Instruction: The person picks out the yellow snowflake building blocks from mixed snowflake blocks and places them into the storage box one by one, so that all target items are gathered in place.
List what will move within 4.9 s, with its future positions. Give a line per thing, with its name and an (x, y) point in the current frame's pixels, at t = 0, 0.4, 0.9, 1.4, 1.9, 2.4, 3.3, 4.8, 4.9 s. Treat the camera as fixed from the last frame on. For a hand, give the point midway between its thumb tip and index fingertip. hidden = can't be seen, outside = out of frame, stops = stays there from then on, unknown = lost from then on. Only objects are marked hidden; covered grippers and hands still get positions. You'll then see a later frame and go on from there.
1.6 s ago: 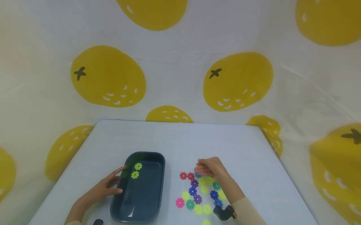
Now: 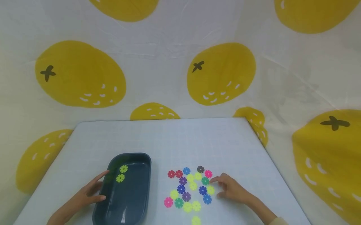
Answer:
yellow snowflake block: (210, 190) (210, 190) (210, 190) (212, 189) (213, 189) (213, 187) (207, 190) (192, 188) (191, 188)
right hand: (213, 191) (210, 192) (210, 192) (211, 192) (212, 194) (212, 190) (207, 192) (192, 191) (191, 190)

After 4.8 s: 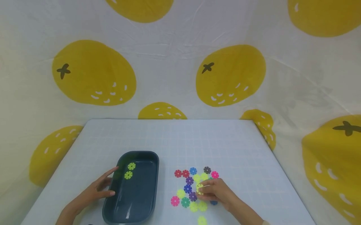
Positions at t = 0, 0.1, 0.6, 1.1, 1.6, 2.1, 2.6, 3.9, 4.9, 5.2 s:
yellow snowflake block: (200, 188) (199, 188) (194, 188) (190, 189) (188, 190) (184, 191) (177, 189) (167, 190) (156, 189) (153, 188)
right hand: (199, 191) (198, 190) (193, 189) (188, 191) (186, 192) (182, 192) (174, 190) (163, 191) (152, 191) (149, 189)

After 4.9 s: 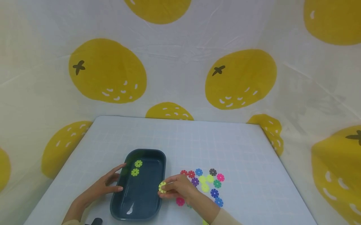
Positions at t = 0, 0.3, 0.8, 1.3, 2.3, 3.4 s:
yellow snowflake block: (162, 187) (160, 186) (154, 183) (150, 182) (142, 180) (133, 172)
right hand: (159, 189) (156, 187) (149, 184) (145, 183) (138, 181) (131, 174)

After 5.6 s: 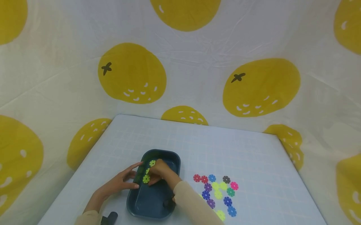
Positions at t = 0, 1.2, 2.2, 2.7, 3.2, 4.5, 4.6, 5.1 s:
right hand: (150, 174) (158, 166) (223, 176) (225, 179) (224, 183) (223, 187) stops

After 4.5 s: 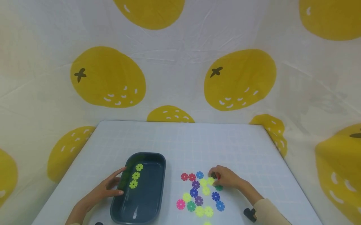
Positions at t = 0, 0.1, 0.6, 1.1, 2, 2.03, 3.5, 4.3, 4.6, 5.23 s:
yellow snowflake block: (210, 181) (210, 181) (211, 181) (213, 181) (214, 180) (214, 180) (203, 182) (196, 182) (194, 183) (187, 183)
right hand: (210, 183) (210, 183) (211, 183) (211, 184) (214, 182) (214, 182) (202, 184) (194, 184) (193, 184) (186, 185)

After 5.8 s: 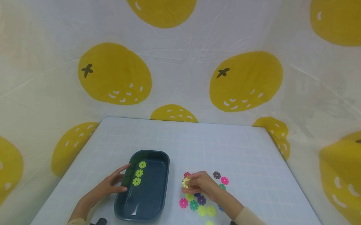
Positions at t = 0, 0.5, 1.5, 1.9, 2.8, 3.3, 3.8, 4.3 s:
yellow snowflake block: (186, 183) (179, 184) (153, 189) (149, 189) (144, 186) (138, 183) (135, 182) (132, 180)
right hand: (183, 184) (175, 185) (150, 191) (146, 191) (140, 187) (136, 186) (133, 183) (130, 181)

